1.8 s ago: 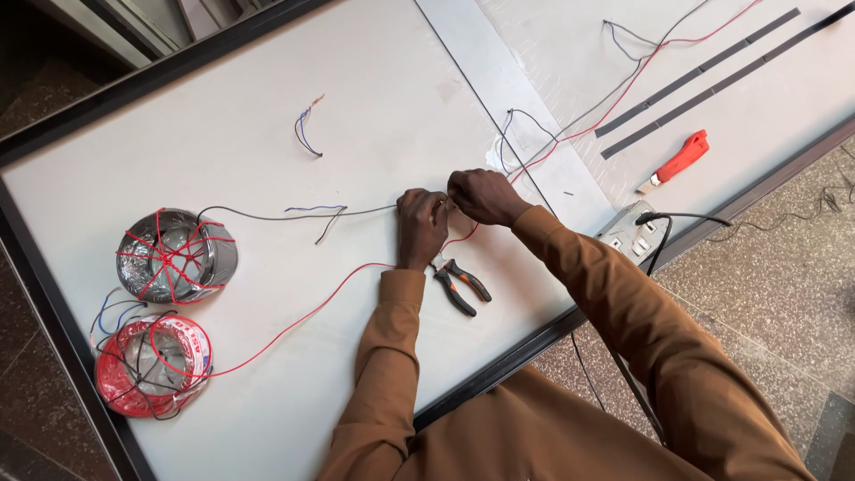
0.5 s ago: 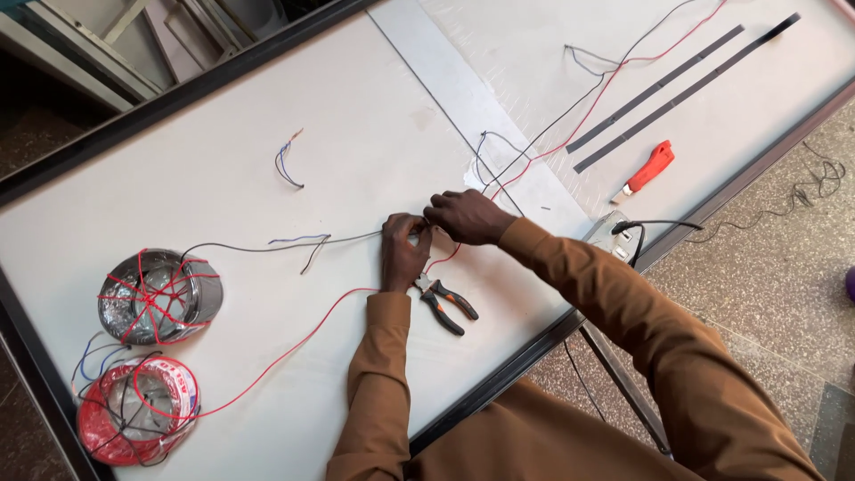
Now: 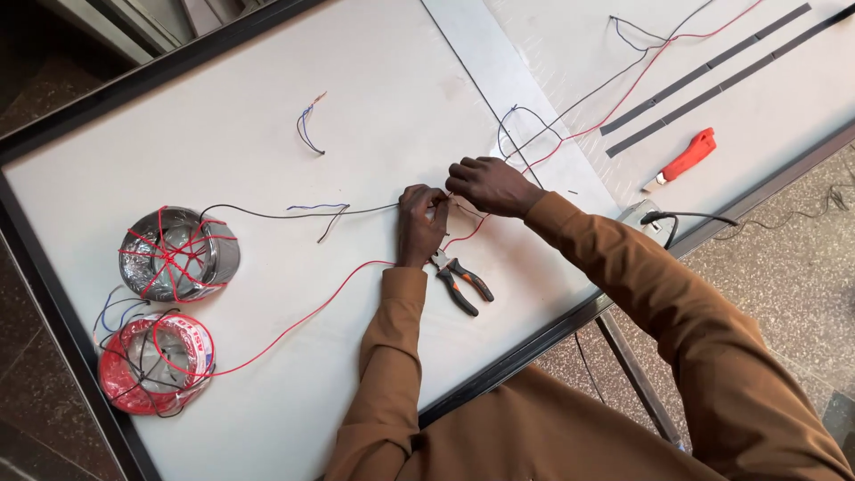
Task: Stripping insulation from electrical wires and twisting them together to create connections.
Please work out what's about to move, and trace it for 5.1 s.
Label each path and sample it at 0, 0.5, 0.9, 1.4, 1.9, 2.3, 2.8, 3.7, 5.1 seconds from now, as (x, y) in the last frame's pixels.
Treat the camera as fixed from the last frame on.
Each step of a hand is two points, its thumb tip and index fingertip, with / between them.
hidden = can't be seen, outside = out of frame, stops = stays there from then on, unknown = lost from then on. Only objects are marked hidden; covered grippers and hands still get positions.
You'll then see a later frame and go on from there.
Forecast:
pliers with black and orange handles: (457, 279) (457, 279) (457, 279) (457, 279) (457, 279) (457, 279) (431, 294) (275, 340) (334, 238)
coil of red wire: (156, 365) (156, 365) (156, 365) (156, 365) (156, 365) (156, 365) (156, 365) (139, 371) (166, 448)
coil of black wire tied with red wire: (178, 254) (178, 254) (178, 254) (178, 254) (178, 254) (178, 254) (178, 254) (178, 254) (11, 242)
long black wire: (399, 204) (399, 203) (397, 199) (393, 207) (365, 215) (363, 223) (312, 234) stops
left hand: (445, 200)/(447, 199) (448, 201)/(450, 203) (451, 198)/(449, 203) (418, 204)/(419, 202) (318, 224)/(311, 234) (312, 234)/(307, 239) (294, 252)/(291, 244) (133, 380)/(111, 373) (64, 260)/outside
right hand: (454, 190)/(456, 189) (450, 200)/(460, 195) (448, 198)/(460, 201) (459, 193)/(466, 195) (460, 187)/(462, 188) (470, 266)/(457, 235) (429, 314)/(416, 280) (276, 352)/(268, 336) (324, 237)/(326, 225)

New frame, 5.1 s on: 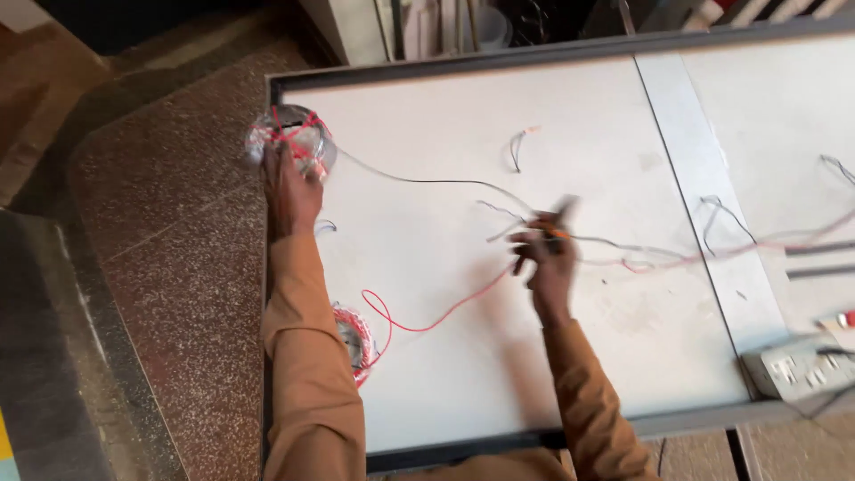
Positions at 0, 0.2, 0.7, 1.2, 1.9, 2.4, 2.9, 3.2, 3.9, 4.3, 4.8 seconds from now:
pliers with black and orange handles: (548, 234) (468, 252) (534, 265) (522, 270) (508, 275) (514, 272) (501, 266) (496, 272) (499, 237) (510, 216) (522, 208)
coil of black wire tied with red wire: (290, 142) (307, 146) stops
long black wire: (514, 198) (514, 198) (514, 198) (484, 200) (492, 190) (493, 192) (497, 184) (506, 184) (516, 178) (525, 172) (530, 172)
left hand: (313, 169)/(286, 142) (393, 174)/(384, 163) (497, 230)/(486, 212) (464, 193)/(474, 195) (471, 179)/(485, 179) (477, 174)/(490, 176) (482, 167)/(496, 166) (479, 166)/(493, 166) (493, 163)/(506, 163) (503, 152)/(521, 146) (507, 151)/(523, 153)
right hand: (529, 231)/(533, 223) (452, 259)/(456, 223) (518, 264)/(524, 248) (496, 283)/(511, 251) (499, 286)/(496, 259) (499, 281)/(505, 252) (491, 289)/(496, 246) (489, 294)/(490, 255) (489, 248)/(494, 220) (497, 218)/(504, 203) (511, 224)/(513, 209)

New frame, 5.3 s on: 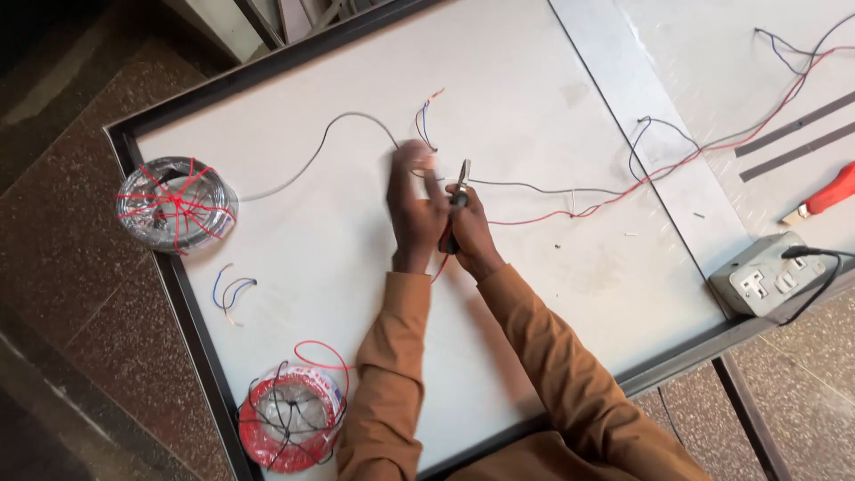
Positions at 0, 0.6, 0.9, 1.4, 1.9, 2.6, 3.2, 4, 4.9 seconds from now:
pliers with black and orange handles: (458, 198) (425, 306) stops
long black wire: (430, 174) (447, 163) (456, 153) (450, 169) (449, 177) (446, 172) (460, 180) (463, 174) (456, 177)
short blue and black wire pair with copper tip: (422, 123) (422, 123) (420, 113) (444, 160) (430, 144) (433, 151) (416, 138) (412, 132) (413, 141)
left hand: (425, 160)/(426, 149) (449, 163)/(442, 166) (448, 147)/(440, 148) (445, 167)/(436, 170) (440, 178)/(437, 169) (436, 175)/(438, 172) (451, 183)/(455, 178) (467, 182)/(465, 175) (451, 174)/(455, 177)
right hand: (445, 211)/(445, 190) (454, 213)/(446, 194) (425, 152)/(430, 130) (440, 175)/(437, 173) (446, 158)/(441, 152) (460, 194)/(456, 177) (477, 192)/(471, 188) (475, 167)/(472, 165) (456, 190)/(458, 182)

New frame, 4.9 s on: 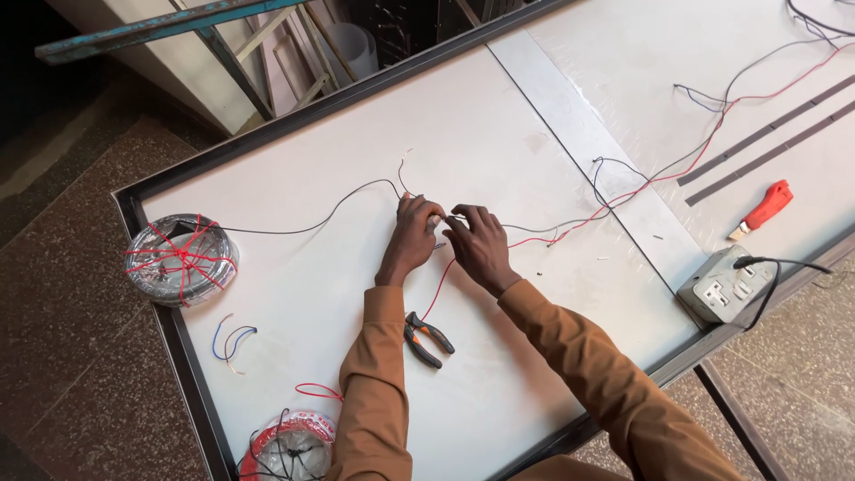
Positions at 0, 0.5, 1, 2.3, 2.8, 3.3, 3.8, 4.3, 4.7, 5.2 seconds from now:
long black wire: (445, 218) (455, 224) (441, 217) (443, 224) (440, 222) (443, 236) (442, 237) (446, 239) (443, 239) (440, 232)
short blue and black wire pair with copper tip: (405, 188) (418, 194) stops
left hand: (439, 216)/(444, 218) (444, 229)/(450, 225) (437, 218)/(436, 211) (438, 224)/(440, 225) (436, 223)/(438, 228) (436, 231)/(439, 235) stops
right hand: (446, 228)/(447, 221) (460, 217)/(457, 222) (452, 222)/(448, 213) (451, 211)/(446, 211) (453, 227)/(443, 226) (449, 236)/(446, 242) (449, 231)/(450, 235) (453, 239)/(449, 236) (448, 239)/(450, 249) (447, 231)/(452, 239)

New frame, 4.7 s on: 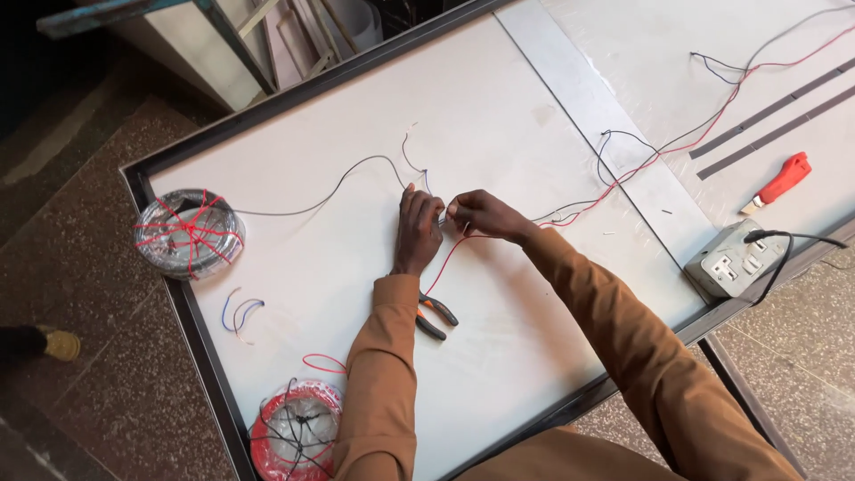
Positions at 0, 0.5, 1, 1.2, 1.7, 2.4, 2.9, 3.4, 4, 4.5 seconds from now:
right hand: (450, 214)/(452, 224) (449, 205)/(454, 214) (453, 212)/(460, 189) (457, 215)/(452, 206) (462, 217)/(455, 211) (452, 214)/(454, 212) (463, 197)/(465, 197) (455, 214)/(454, 222) (454, 211)/(460, 215) (456, 217)/(454, 210)

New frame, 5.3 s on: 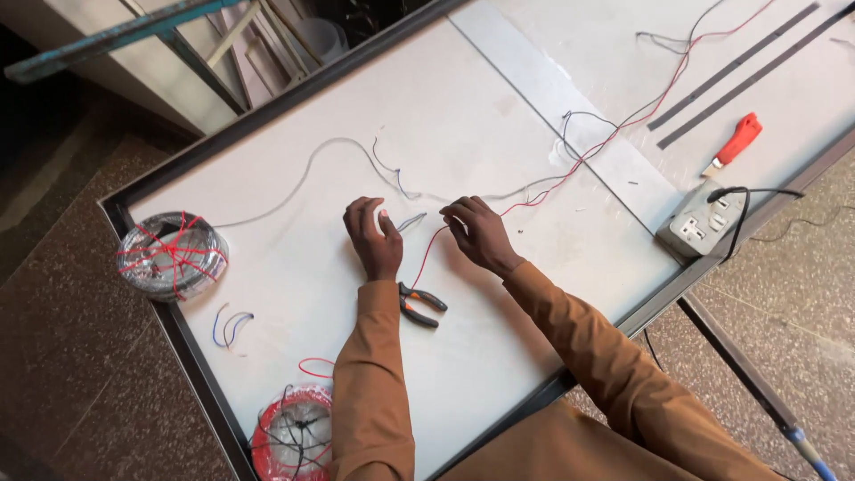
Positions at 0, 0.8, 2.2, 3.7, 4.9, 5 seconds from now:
pliers with black and orange handles: (417, 303) (417, 303) (417, 303) (417, 303) (409, 300) (423, 282)
long black wire: (421, 195) (421, 195) (373, 216) (389, 223) stops
left hand: (380, 212)/(383, 201) (425, 263)/(429, 265) (355, 206)/(363, 207) (354, 211)/(364, 212) (352, 215)/(354, 206) (349, 213)/(348, 202)
right hand: (448, 222)/(443, 216) (442, 245)/(441, 239) (394, 232)/(387, 232) (434, 243)/(425, 240) (395, 282)/(387, 278) (413, 261)/(406, 263)

